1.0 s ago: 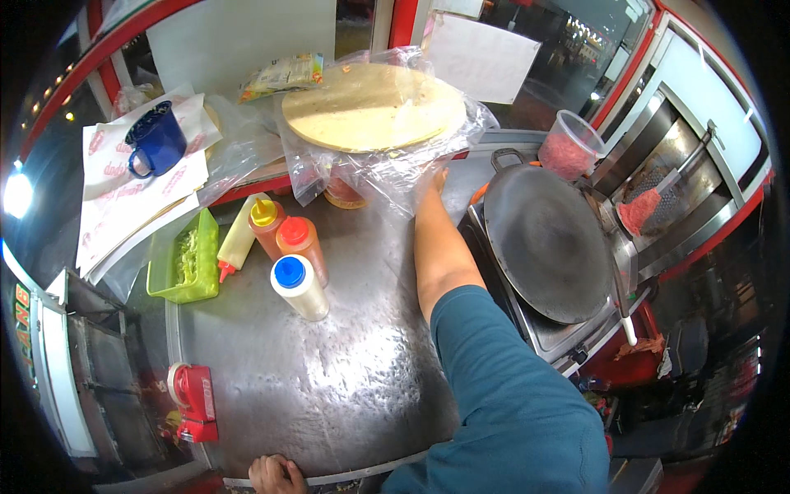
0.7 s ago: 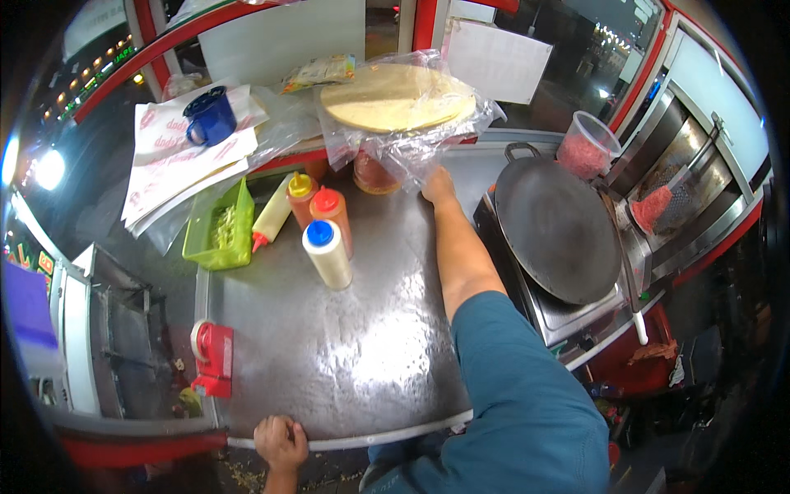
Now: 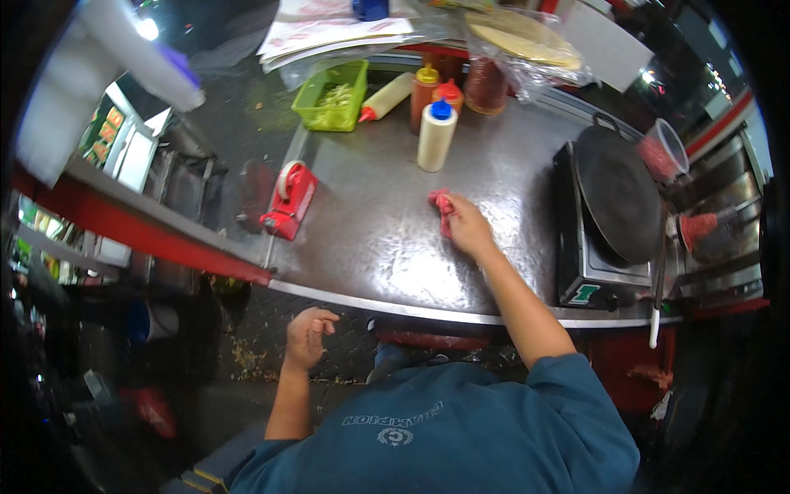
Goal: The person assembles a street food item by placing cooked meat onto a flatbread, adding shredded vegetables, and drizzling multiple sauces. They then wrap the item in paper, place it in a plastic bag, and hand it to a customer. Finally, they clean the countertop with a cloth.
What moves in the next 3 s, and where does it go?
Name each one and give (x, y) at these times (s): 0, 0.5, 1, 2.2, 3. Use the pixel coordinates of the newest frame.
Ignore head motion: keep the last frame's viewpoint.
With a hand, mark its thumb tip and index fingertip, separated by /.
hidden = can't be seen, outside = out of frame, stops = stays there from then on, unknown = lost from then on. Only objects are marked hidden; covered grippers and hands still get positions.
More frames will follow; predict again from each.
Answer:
pink-red cleaning cloth: (442, 209) (340, 184) (540, 317) (539, 337) (542, 345)
left hand: (317, 319)/(334, 320) (278, 364)/(272, 357) (351, 345)/(348, 345) (515, 345)/(530, 318) (521, 349)/(535, 333)
right hand: (451, 212)/(435, 202) (340, 199)/(336, 193) (543, 335)/(539, 319) (552, 349)/(559, 334) outside

